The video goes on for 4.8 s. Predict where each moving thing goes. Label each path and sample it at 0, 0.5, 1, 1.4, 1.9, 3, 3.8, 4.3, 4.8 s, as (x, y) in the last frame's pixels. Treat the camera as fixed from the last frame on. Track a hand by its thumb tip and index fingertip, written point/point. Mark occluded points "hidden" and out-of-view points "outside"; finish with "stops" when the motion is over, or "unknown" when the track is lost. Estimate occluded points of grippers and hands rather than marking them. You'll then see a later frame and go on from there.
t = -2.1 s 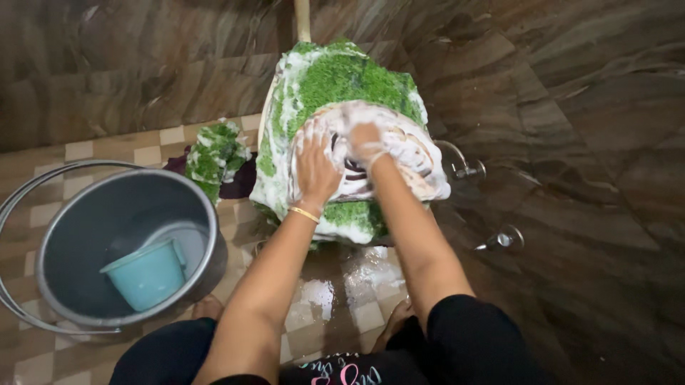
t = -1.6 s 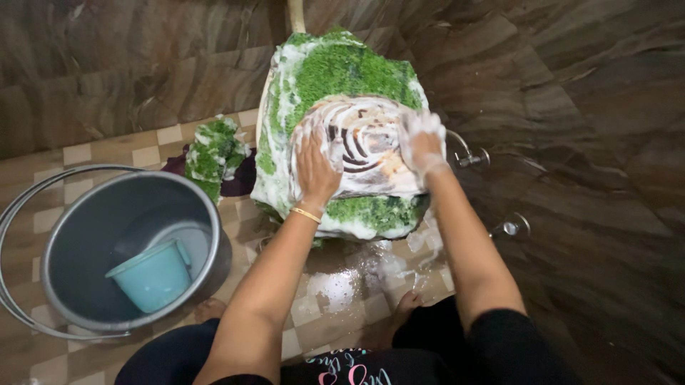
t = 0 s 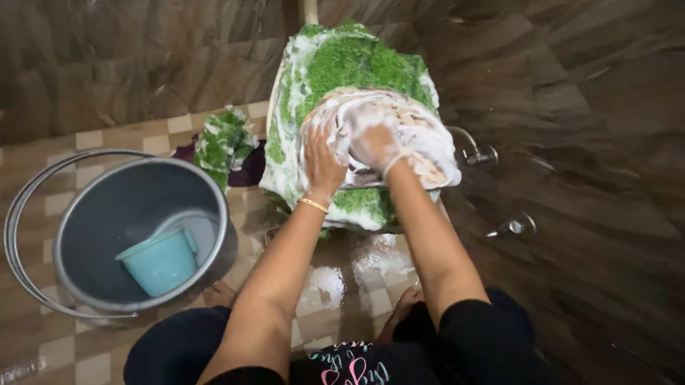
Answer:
brown and orange patterned cloth mat: (377, 139) (373, 140) (378, 141) (377, 141) (380, 137) (431, 107) (371, 155) (372, 149) (379, 152)
left hand: (346, 140)/(328, 117) (345, 139)/(329, 122) (359, 153)/(351, 124) (339, 130)/(349, 108) (369, 121)/(370, 97) (374, 108)/(362, 117) (357, 146)/(347, 120) (353, 159)/(335, 132) (356, 155)/(332, 120)
right hand: (352, 133)/(351, 112) (394, 121)/(400, 109) (404, 159)/(406, 149) (422, 145)/(429, 127) (421, 146)/(425, 140) outside (384, 103)/(386, 83) (386, 116)/(384, 100) (403, 148)/(393, 129)

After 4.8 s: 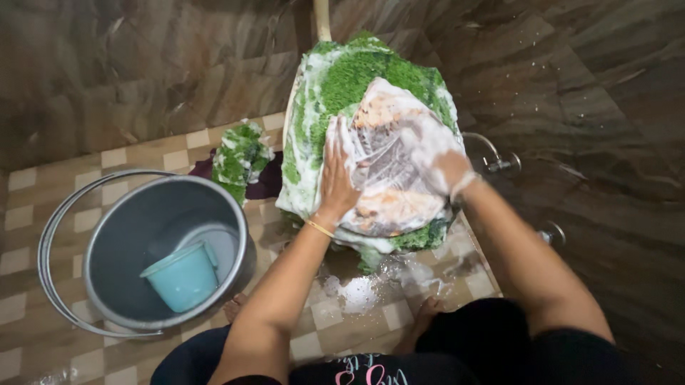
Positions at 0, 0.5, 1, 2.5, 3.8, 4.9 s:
brown and orange patterned cloth mat: (392, 160) (398, 156) (391, 163) (396, 152) (305, 61) (224, 160)
left hand: (368, 165)/(343, 130) (366, 163)/(339, 122) (364, 159)/(343, 121) (351, 154)/(337, 139) (227, 37)/(203, 27) (391, 183)/(400, 157)
right hand: (417, 155)/(406, 136) (369, 193)/(355, 173) (356, 163)/(349, 132) (365, 141)/(366, 115) (405, 176)/(407, 152) (400, 168)/(420, 131)

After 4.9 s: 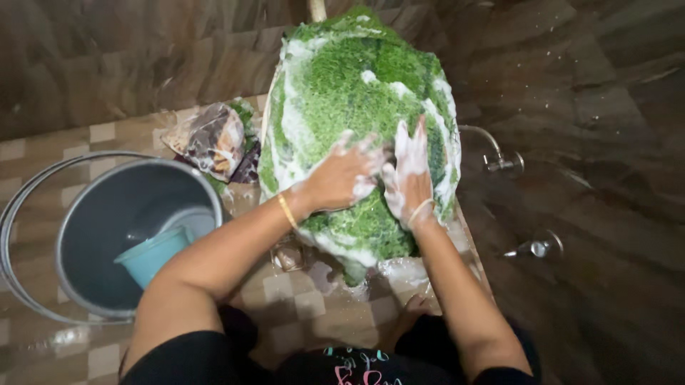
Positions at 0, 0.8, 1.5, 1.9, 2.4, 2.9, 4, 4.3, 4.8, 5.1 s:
left hand: (374, 177)/(385, 149) (438, 151)/(452, 132) (361, 200)/(376, 164) (342, 126)/(338, 97) (308, 141)/(303, 108) (380, 242)/(388, 210) (379, 136)/(373, 107) (374, 135)/(368, 106) (370, 132)/(370, 108) (369, 133)/(370, 111)
right hand: (382, 163)/(405, 124) (381, 178)/(403, 132) (381, 160)/(399, 133) (381, 163)/(398, 132) (380, 161)/(394, 133) (400, 154)/(396, 136) (350, 220)/(353, 187) (384, 150)/(399, 123) (393, 173)/(404, 149) (349, 221)/(352, 201)

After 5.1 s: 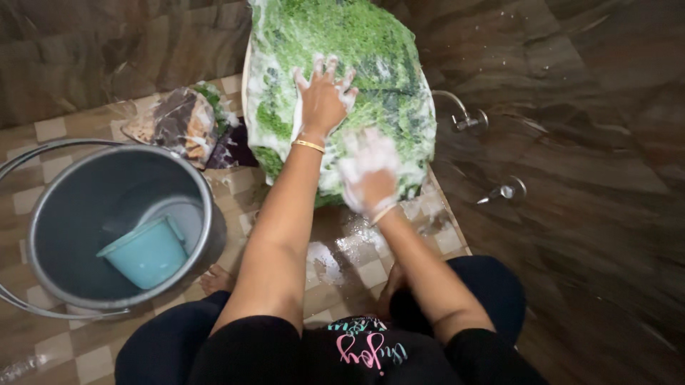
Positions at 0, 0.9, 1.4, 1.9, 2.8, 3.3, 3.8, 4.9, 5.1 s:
left hand: (354, 89)/(353, 71) (353, 92)/(354, 84) (319, 148)/(319, 123) (337, 153)/(333, 120) (360, 114)/(345, 84) (345, 125)/(342, 110) (358, 99)/(328, 63) (359, 115)/(339, 71) (358, 118)/(337, 88)
right hand: (346, 165)/(346, 148) (346, 154)/(358, 126) (378, 123)/(377, 100) (377, 123)/(376, 99) (374, 124)/(374, 100) (365, 140)/(366, 118) (345, 113)/(336, 79) (264, 39)/(261, 22) (274, 25)/(279, 7)

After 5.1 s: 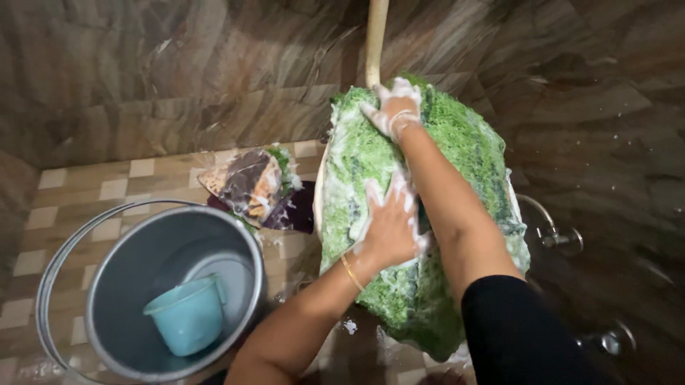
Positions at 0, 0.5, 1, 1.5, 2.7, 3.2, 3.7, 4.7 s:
large green artificial grass mat: (420, 209) (417, 207) (418, 212) (417, 209) (425, 214) (429, 216) (428, 215) (440, 218)
left hand: (432, 240)/(412, 197) (430, 228)/(409, 194) (414, 225)/(406, 193) (423, 176)/(425, 145) (480, 192)/(491, 169) (413, 263)/(416, 243) (375, 164)/(356, 132) (414, 290)/(429, 264)
right hand: (353, 117)/(361, 96) (416, 163)/(421, 131) (438, 246)/(443, 218) (474, 255)/(484, 231) (425, 297)/(422, 275) (429, 290)/(444, 250) (431, 287)/(438, 250) (438, 276)/(461, 236)

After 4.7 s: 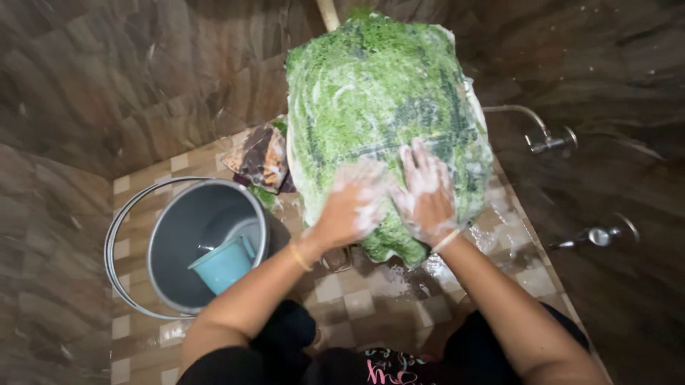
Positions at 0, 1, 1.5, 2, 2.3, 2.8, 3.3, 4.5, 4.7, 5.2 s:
large green artificial grass mat: (385, 135) (381, 136) (373, 141) (374, 140) (375, 139) (360, 141) (373, 145) (389, 139) (381, 133) (380, 123)
left hand: (377, 207)/(385, 180) (435, 166)/(458, 140) (357, 107)/(346, 71) (420, 119)/(426, 83) (345, 103)/(333, 72) (348, 185)/(343, 164) (361, 167)/(325, 141) (368, 194)/(356, 158) (368, 198)/(347, 156) (367, 186)/(343, 155)
right hand: (389, 188)/(406, 148) (395, 191)/(421, 150) (386, 191)/(410, 150) (388, 194)/(404, 155) (386, 191)/(396, 156) (368, 214)/(363, 183) (359, 162)/(362, 124) (386, 167)/(390, 126) (360, 137)/(353, 99) (318, 83)/(314, 52)

